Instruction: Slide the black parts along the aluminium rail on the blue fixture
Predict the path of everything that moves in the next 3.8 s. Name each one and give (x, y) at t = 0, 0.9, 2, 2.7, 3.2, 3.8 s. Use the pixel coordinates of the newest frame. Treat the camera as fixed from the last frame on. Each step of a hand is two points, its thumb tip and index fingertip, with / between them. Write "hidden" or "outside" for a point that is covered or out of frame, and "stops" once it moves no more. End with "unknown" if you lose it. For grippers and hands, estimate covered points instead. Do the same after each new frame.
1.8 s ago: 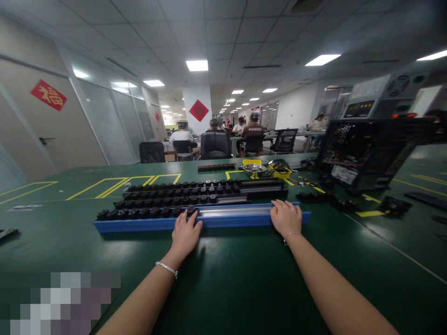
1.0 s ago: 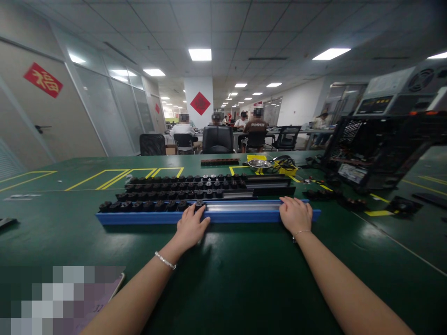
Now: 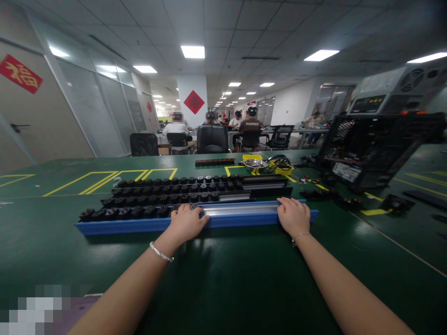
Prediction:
small black plastic part: (193, 207) (194, 211) (199, 210) (201, 209) (205, 210) (208, 209)
left hand: (208, 214)/(202, 211) (204, 243)/(200, 220) (209, 225)/(206, 210) (212, 222)/(209, 209) (213, 223)/(213, 209) (217, 223)/(216, 209)

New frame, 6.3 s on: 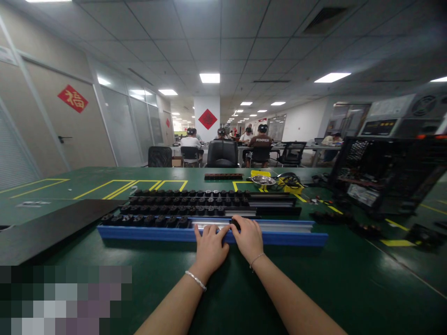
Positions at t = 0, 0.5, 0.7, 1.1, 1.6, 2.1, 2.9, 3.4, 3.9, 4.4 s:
small black plastic part: (235, 224) (238, 222) (239, 222) (240, 222) (243, 222) (248, 223) (255, 223) (257, 222) (262, 222) (264, 222)
right hand: (234, 224)/(232, 219) (237, 224)/(238, 218) (237, 224)/(238, 219) (239, 223)/(240, 219) (242, 223)/(243, 219) (246, 224)/(247, 219) (253, 224)/(253, 220) (255, 224)/(256, 217) (259, 224)/(259, 219) (262, 225)/(262, 218)

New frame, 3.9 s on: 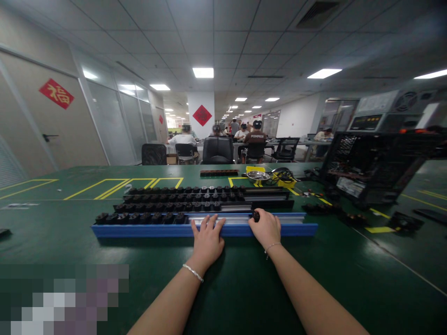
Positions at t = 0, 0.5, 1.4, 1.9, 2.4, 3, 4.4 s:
small black plastic part: (256, 216) (259, 215) (266, 214) (269, 214) (271, 214) (275, 215) (283, 216)
right hand: (254, 218)/(254, 212) (257, 218)/(257, 212) (264, 218)/(265, 211) (267, 218)/(268, 211) (268, 217)/(271, 210) (272, 218)/(274, 210) (280, 218)/(281, 211)

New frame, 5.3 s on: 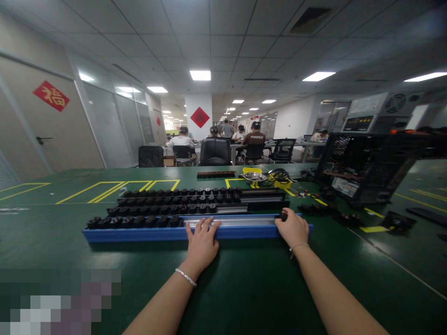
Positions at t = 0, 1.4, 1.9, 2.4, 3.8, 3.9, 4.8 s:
small black plastic part: (284, 216) (288, 216) (290, 216) (292, 216) (300, 216) (301, 216) (306, 217)
right hand: (280, 218)/(283, 210) (284, 218)/(286, 211) (285, 218)/(287, 212) (287, 218)/(291, 212) (295, 218)/(298, 210) (295, 218)/(298, 210) (299, 218)/(304, 213)

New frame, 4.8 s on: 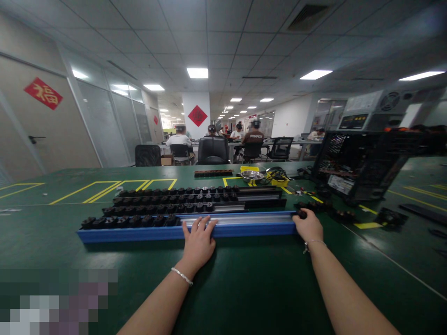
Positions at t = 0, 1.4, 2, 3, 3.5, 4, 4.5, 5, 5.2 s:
small black plastic part: (302, 214) (337, 224) (330, 217) hidden hidden hidden hidden hidden hidden
small black plastic part: (171, 220) (171, 220) (171, 220) (170, 219) (171, 220) (175, 220) (177, 219) (182, 219) (183, 220)
right hand: (296, 216)/(300, 210) (325, 221)/(333, 220) (324, 216)/(330, 214) (290, 216)/(284, 211) stops

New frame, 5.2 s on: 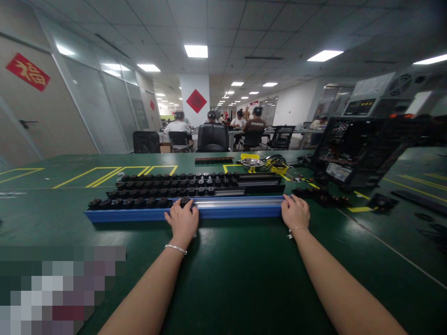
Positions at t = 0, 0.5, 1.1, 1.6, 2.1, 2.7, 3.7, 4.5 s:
small black plastic part: (186, 202) (188, 201) (190, 201) (193, 202) (195, 202) (197, 201) (200, 201) (205, 203)
left hand: (193, 207)/(192, 201) (195, 208)/(195, 201) (197, 208)/(197, 201) (198, 209)/(198, 202) (201, 212)/(202, 203) (203, 215)/(202, 202) (206, 216)/(206, 202) (205, 214)/(200, 196)

